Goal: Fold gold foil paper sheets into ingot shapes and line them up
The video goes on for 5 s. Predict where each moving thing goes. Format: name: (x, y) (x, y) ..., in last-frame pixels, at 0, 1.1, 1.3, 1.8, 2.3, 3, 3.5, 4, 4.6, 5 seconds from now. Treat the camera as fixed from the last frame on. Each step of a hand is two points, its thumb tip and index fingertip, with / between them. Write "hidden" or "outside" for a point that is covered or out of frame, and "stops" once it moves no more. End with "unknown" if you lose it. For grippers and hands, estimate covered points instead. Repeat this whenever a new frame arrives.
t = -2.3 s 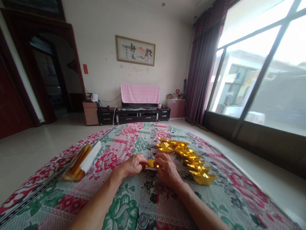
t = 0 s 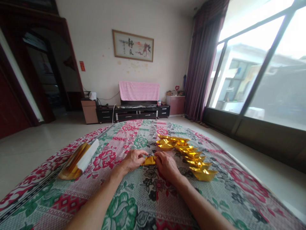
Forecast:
left hand: (144, 159)/(148, 156) (146, 160)/(149, 160) (146, 160)/(149, 159) (150, 162)/(151, 163) (150, 160)/(152, 162) stops

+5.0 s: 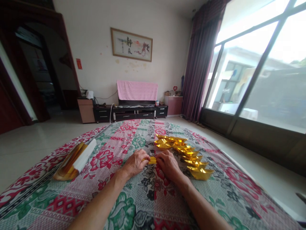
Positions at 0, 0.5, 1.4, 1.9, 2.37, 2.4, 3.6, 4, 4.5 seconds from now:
folded gold foil paper sheet: (152, 160) (153, 161) (148, 158) (152, 153) (150, 153) (150, 153) (151, 155) stops
left hand: (148, 160)/(151, 161) (148, 160)/(150, 161) (140, 159)/(147, 157) (143, 155)/(147, 153) (145, 155)/(147, 151) (145, 154)/(148, 151) (146, 156)/(149, 155) (144, 158)/(149, 155) (148, 155)/(150, 156)
right hand: (158, 158)/(156, 159) (163, 157)/(159, 159) (157, 158)/(153, 158) (159, 155)/(157, 151) (158, 153)/(155, 153) (158, 153)/(155, 153) (157, 154)/(154, 156) stops

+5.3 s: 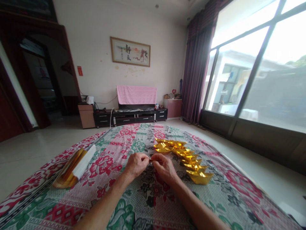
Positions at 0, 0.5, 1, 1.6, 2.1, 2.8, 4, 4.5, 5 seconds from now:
folded gold foil paper sheet: (150, 160) (151, 160) (147, 165) stops
left hand: (147, 159)/(150, 162) (148, 160)/(152, 161) (142, 164)/(146, 164) (141, 163)/(145, 165) (141, 163)/(143, 164) (141, 166)/(142, 163) (139, 169)/(143, 168) (137, 167)/(141, 166) (136, 164)/(140, 162)
right hand: (155, 162)/(151, 160) (155, 161)/(151, 161) (155, 169)/(151, 171) (150, 169)/(144, 170) (150, 171)/(143, 170) (151, 172)/(143, 170) (152, 171)/(147, 166) (154, 167)/(150, 161) (155, 162)/(151, 162)

